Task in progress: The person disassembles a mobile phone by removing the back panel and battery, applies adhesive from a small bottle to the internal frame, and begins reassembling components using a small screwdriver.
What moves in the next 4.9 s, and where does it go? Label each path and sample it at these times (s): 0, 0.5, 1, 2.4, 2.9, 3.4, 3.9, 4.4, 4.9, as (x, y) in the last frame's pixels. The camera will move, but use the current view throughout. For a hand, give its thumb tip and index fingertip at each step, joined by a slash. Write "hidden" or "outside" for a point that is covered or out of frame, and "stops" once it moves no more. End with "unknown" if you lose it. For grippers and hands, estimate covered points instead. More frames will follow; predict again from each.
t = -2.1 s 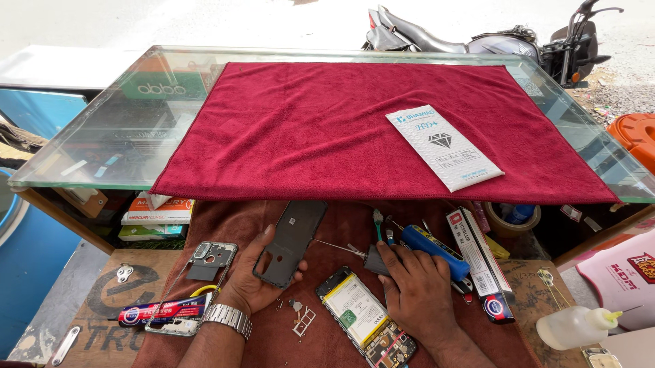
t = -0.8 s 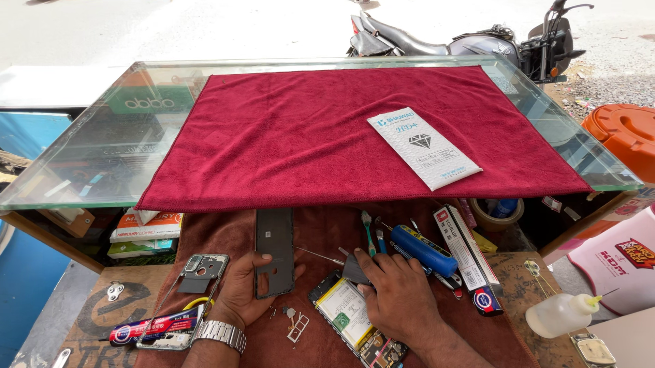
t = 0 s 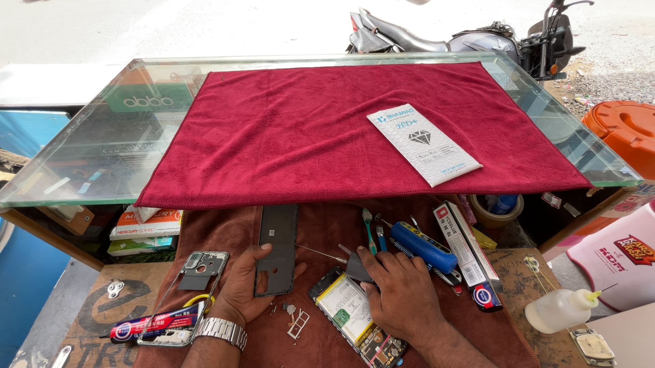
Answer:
dark grey electric rotary tool with thin bit: (361, 268) (361, 268) (361, 267) (363, 266) (367, 259) (366, 262) (369, 247) (366, 248) (355, 246)
left hand: (271, 245)/(287, 235) (269, 244)/(287, 235) (269, 245)/(288, 233) (266, 240)/(290, 242) (268, 243)/(293, 239) (267, 241)/(292, 241) (269, 242)/(296, 239) (262, 231)/(300, 237) (261, 230)/(301, 235)
right hand: (366, 286)/(364, 248) (366, 287)/(364, 249) (368, 286)/(364, 247) (368, 285)/(367, 246) (369, 278)/(371, 239) (371, 280)/(371, 241) (370, 268)/(376, 230) (365, 267)/(373, 232) (356, 263)/(364, 228)

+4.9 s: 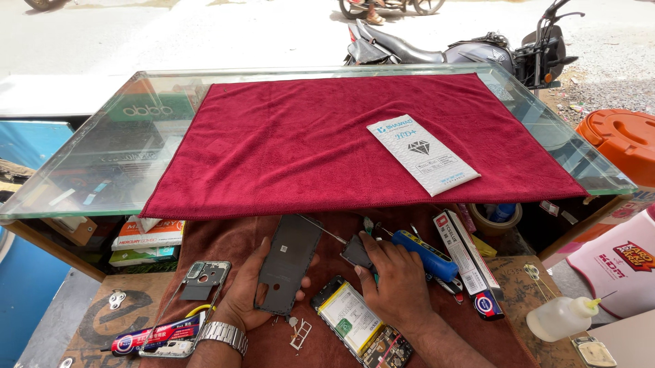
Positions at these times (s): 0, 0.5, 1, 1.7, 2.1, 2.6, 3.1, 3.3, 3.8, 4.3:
dark grey electric rotary tool with thin bit: (357, 252) (355, 249) (375, 260) (375, 263) (374, 261) (375, 259) (379, 248) (401, 220) (425, 228) (425, 228)
long white and black glue box: (467, 264) (467, 264) (467, 264) (467, 264) (467, 264) (467, 264) (467, 264) (474, 255) (493, 244) (493, 244)
left hand: (264, 237)/(303, 242) (264, 238)/(302, 242) (261, 237)/(300, 240) (262, 239)/(299, 241) (264, 239)/(301, 243) (265, 239)/(302, 243) (263, 238)/(302, 243) (261, 237)/(299, 241) (272, 243)/(296, 243) (282, 251)/(282, 235)
right hand: (358, 270)/(365, 234) (358, 269)/(364, 232) (376, 279)/(383, 243) (374, 281)/(385, 247) (374, 280)/(382, 245) (375, 277)/(384, 242) (380, 263)/(391, 228) (391, 227)/(412, 202) (382, 272)/(392, 248) (359, 356)/(378, 288)

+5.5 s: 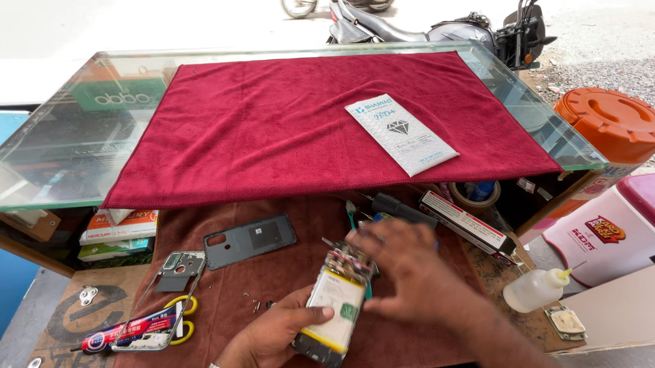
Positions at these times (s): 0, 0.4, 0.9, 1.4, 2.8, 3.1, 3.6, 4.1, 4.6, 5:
opened smartphone with exposed battery: (336, 304) (317, 277) (323, 284) (325, 305) (357, 308) (302, 308) (305, 311) (301, 294) (303, 290) (309, 294)
long white and black glue box: (466, 222) (444, 211) (342, 115) (352, 108) stops
red rubber band: (348, 262) (307, 246) (315, 252) (341, 261) (378, 254) (342, 272) (367, 271) (392, 270) (391, 283) (391, 283)
yellow rubber band: hidden (326, 313) (329, 319) (314, 343) hidden (291, 348) (297, 353) (301, 332) (296, 331) (305, 339)
left hand: (328, 307)/(342, 291) (306, 280)/(330, 263) (288, 274)/(335, 267) (314, 282)/(346, 283) (362, 315)/(364, 274) (286, 280)/(326, 284) (291, 279)/(332, 275) (281, 270)/(333, 269) (282, 270)/(333, 269) (300, 279)/(339, 274)
right hand: (374, 302)/(361, 235) (448, 232)/(456, 195) (365, 158)/(363, 129) (347, 268)/(346, 255) (388, 238)/(395, 251) (354, 277)/(359, 290) (398, 254)/(393, 264) (382, 295)/(387, 283) (306, 342)/(304, 331) (318, 343)/(325, 339)

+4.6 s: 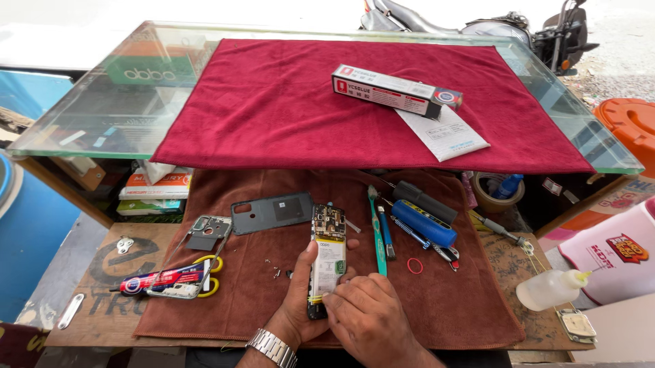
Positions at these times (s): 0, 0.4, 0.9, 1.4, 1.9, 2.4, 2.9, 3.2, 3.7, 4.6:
opened smartphone with exposed battery: (327, 262) (334, 266) (330, 263) (331, 261) (330, 263) (325, 263) (323, 264) (332, 271) (341, 273) (347, 277)
yellow rubber band: (318, 298) (327, 305) (314, 329) (373, 277) (339, 291) (329, 318) (347, 320) hidden hidden hidden
left hand: (310, 241)/(356, 247) (327, 250)/(362, 253) (326, 244)/(358, 253) (319, 239)/(358, 247) (319, 244)/(351, 250) (307, 240)/(346, 249) (303, 238)/(351, 250) (316, 246)/(359, 247) (312, 246)/(362, 261) (320, 249)/(369, 267)
right hand: (328, 307)/(327, 296) (338, 310)/(346, 307) (331, 356)/(322, 349) (355, 298)/(372, 273) (342, 280)/(379, 274) (337, 338)/(352, 336) (345, 344)/(361, 340) (407, 282)/(414, 283) (369, 269)/(372, 265) (365, 247)/(363, 238)

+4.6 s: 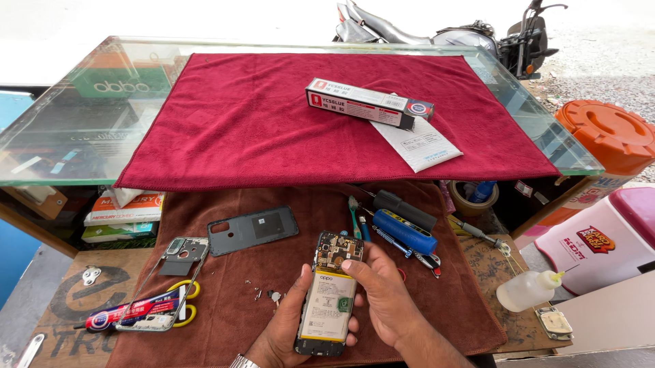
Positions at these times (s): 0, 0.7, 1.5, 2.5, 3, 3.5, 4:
left hand: (302, 266)/(353, 281) (311, 265)/(358, 293) (317, 263)/(334, 264) (320, 266)/(333, 267) (339, 282)/(342, 268) (341, 287)/(343, 273) (330, 281)/(333, 265)
right hand: (347, 262)/(345, 252) (337, 265)/(334, 268) (342, 280)/(329, 274) (341, 283)/(330, 278) (357, 267)/(340, 269) (352, 266)/(336, 276) (385, 268)/(373, 261)

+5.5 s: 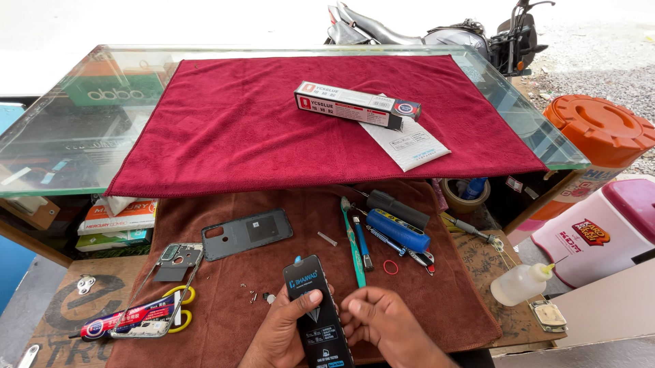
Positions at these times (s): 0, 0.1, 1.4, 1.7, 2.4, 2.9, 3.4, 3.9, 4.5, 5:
opened smartphone with exposed battery: (318, 316) (319, 315) (320, 319) (320, 320) (320, 320) (320, 320) (321, 321) (321, 320) (320, 303) (310, 296)
left hand: (319, 289)/(321, 282) (311, 280)/(318, 281) (323, 285)/(319, 274) (323, 285)/(320, 274) (323, 286)/(321, 278) (324, 286)/(323, 280) (324, 286)/(323, 280) (324, 285)/(323, 280) (304, 267)/(311, 268) (297, 272)/(293, 257)
right hand: (354, 302)/(344, 308) (354, 292)/(344, 299) (344, 299)/(343, 310) (344, 299)/(344, 310) (344, 300)/(345, 311) (344, 301)/(344, 311) (345, 301)/(344, 311) (345, 301)/(344, 312) (352, 303)/(332, 302) (347, 321)/(334, 307)

